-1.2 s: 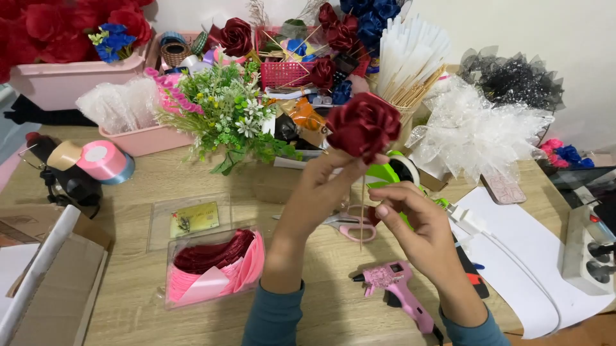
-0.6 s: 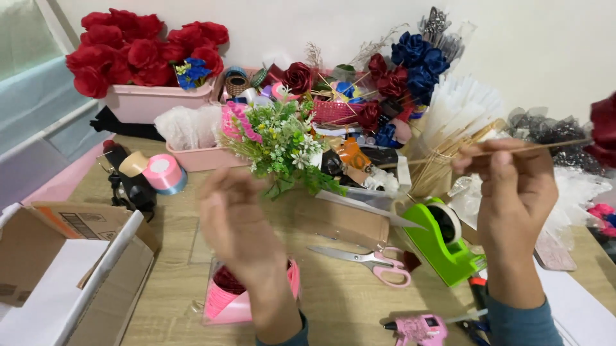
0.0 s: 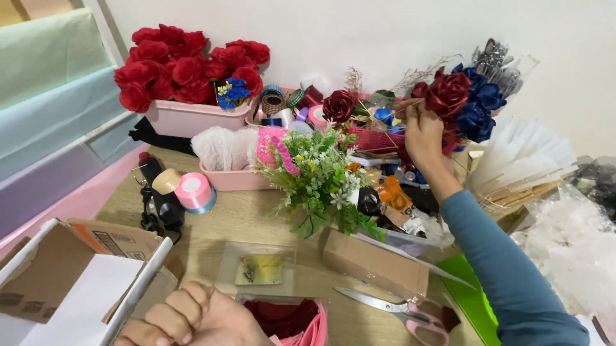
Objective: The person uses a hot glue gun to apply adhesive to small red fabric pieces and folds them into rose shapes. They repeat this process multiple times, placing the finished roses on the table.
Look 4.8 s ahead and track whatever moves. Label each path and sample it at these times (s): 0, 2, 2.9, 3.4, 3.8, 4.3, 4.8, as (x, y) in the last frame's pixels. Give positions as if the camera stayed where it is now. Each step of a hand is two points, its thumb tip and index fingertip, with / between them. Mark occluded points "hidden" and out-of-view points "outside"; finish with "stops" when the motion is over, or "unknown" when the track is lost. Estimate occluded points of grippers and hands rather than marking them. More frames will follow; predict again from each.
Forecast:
left hand: (116, 345)/(163, 336) (284, 342)/(287, 327) (286, 305)/(280, 306) outside outside outside outside
right hand: (405, 101)/(399, 109) outside outside outside outside outside outside

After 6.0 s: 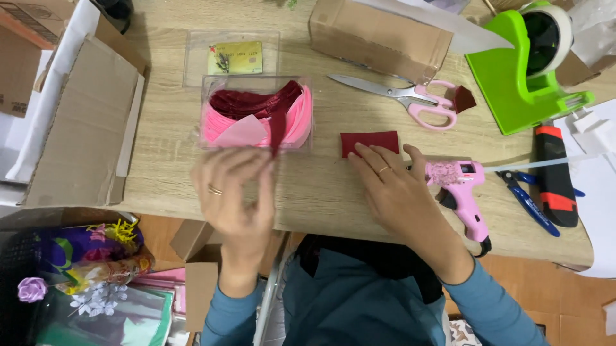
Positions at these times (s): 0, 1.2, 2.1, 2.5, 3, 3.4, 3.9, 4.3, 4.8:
dark red ribbon piece: (370, 143) (374, 163) (367, 163) (365, 159) (365, 158) (365, 159) (366, 157) stops
dark red ribbon piece: (278, 130) (260, 96) stops
pink hot glue gun: (459, 183) (463, 181) (420, 161) (419, 158) (439, 153) (436, 159) (434, 158) (457, 162) (426, 208)
left hand: (272, 160)/(270, 157) (363, 184)/(370, 166) (357, 182)/(359, 166) (354, 181)/(356, 164) (355, 180)/(356, 165) (357, 179)/(357, 166) (357, 177)/(357, 165) (357, 176)/(358, 164) (352, 173)/(357, 162)
right hand: (374, 181)/(354, 158) (464, 211)/(481, 194) (420, 185)/(431, 185) (423, 186)/(432, 184) (437, 182)/(442, 176) (439, 186)/(449, 186) (437, 184)/(450, 184) (454, 195)/(454, 180) (432, 231)/(437, 221)

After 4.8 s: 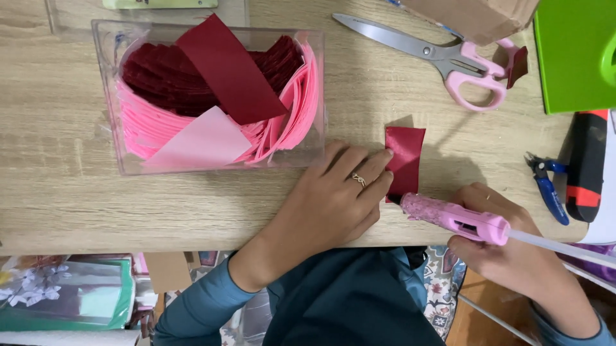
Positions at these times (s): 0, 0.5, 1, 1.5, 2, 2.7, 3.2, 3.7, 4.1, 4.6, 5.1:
dark red ribbon piece: (404, 163) (404, 164) (405, 164) (404, 165) (406, 168) (415, 210) (412, 219) (429, 225) (427, 229) (426, 230) (430, 244)
pink hot glue gun: (458, 220) (459, 226) (493, 229) (479, 226) (480, 229) (520, 175) (526, 178) stops
left hand: (379, 190)/(386, 174) (376, 180)/(383, 179) (376, 179)/(383, 179) (373, 179)/(383, 178) (374, 183)/(387, 182) (377, 234)/(397, 222) (379, 256)/(400, 243) (436, 230)/(417, 201) (424, 217)/(433, 222) (429, 221)/(446, 222) (437, 221)/(435, 226)
right hand: (457, 241)/(466, 232) (461, 247)/(460, 233) (484, 249)/(478, 230) (472, 247)/(475, 237) (477, 252)/(478, 234) (513, 203)/(535, 200) (418, 205)/(427, 198) (427, 202)/(435, 201) (426, 202)/(433, 200) (424, 205)/(426, 198) (459, 224)/(432, 199)

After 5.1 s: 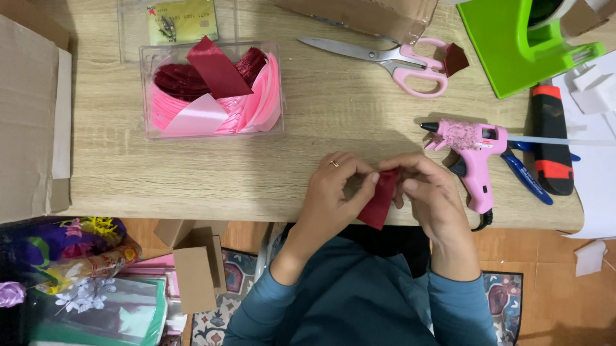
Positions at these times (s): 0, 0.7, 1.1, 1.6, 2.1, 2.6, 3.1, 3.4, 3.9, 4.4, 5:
dark red ribbon piece: (379, 200) (377, 212) (386, 214) (397, 187) (412, 201) (413, 201) (412, 208) (410, 218) (401, 223) (403, 220) (410, 203)
left hand: (377, 174)/(377, 180) (379, 177)/(379, 187) (389, 188)/(385, 188) (362, 184)/(365, 185) (406, 203)/(402, 194) (410, 200)/(409, 202) (414, 204)/(407, 205) (415, 210)/(410, 213) (402, 205)/(412, 208) (406, 210)/(404, 216) (378, 204)/(383, 197)
right hand: (403, 181)/(384, 167) (384, 196)/(386, 171) (388, 197)/(393, 166) (416, 219)/(414, 184) (409, 205)/(423, 203) (422, 190)/(430, 199) (428, 206)/(421, 197) (417, 204)/(422, 194) (416, 203)/(410, 205) (410, 217)/(412, 206) (436, 197)/(439, 199)

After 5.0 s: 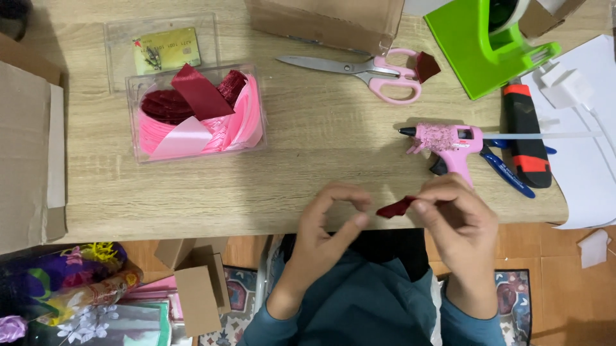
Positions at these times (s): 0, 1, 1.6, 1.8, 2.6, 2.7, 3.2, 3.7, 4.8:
dark red ribbon piece: (397, 207) (445, 76) stops
left hand: (361, 210)/(365, 203) (246, 204)/(262, 198) (173, 208)/(151, 198) (133, 200)/(102, 188) (372, 241)/(349, 131) (400, 235)/(386, 130) (580, 317)/(590, 310) (592, 311)/(587, 310) (542, 246)/(561, 200)
right hand: (418, 200)/(421, 200) (480, 75)/(474, 51) (515, 187)/(508, 181) (550, 171)/(544, 165) outside outside outside (588, 218)/(595, 184) (574, 234)/(566, 204)

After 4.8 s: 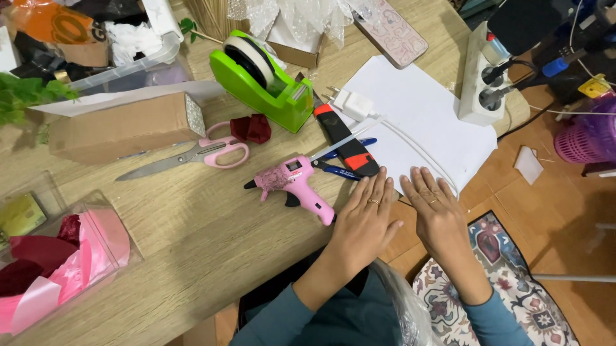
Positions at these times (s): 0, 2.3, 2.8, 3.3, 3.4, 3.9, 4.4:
white paper sheet: (414, 125) hidden hidden (426, 93) (455, 109) (443, 121) (425, 122)
white charger with cable: (353, 104) hidden hidden hidden (394, 107) (396, 116) (390, 111)
black and red utility knife: (345, 140) hidden hidden (351, 107) (349, 120) (353, 115) (343, 111)
blue-handled cutting pliers: (332, 163) hidden hidden (327, 137) (320, 145) (324, 133) (315, 132)

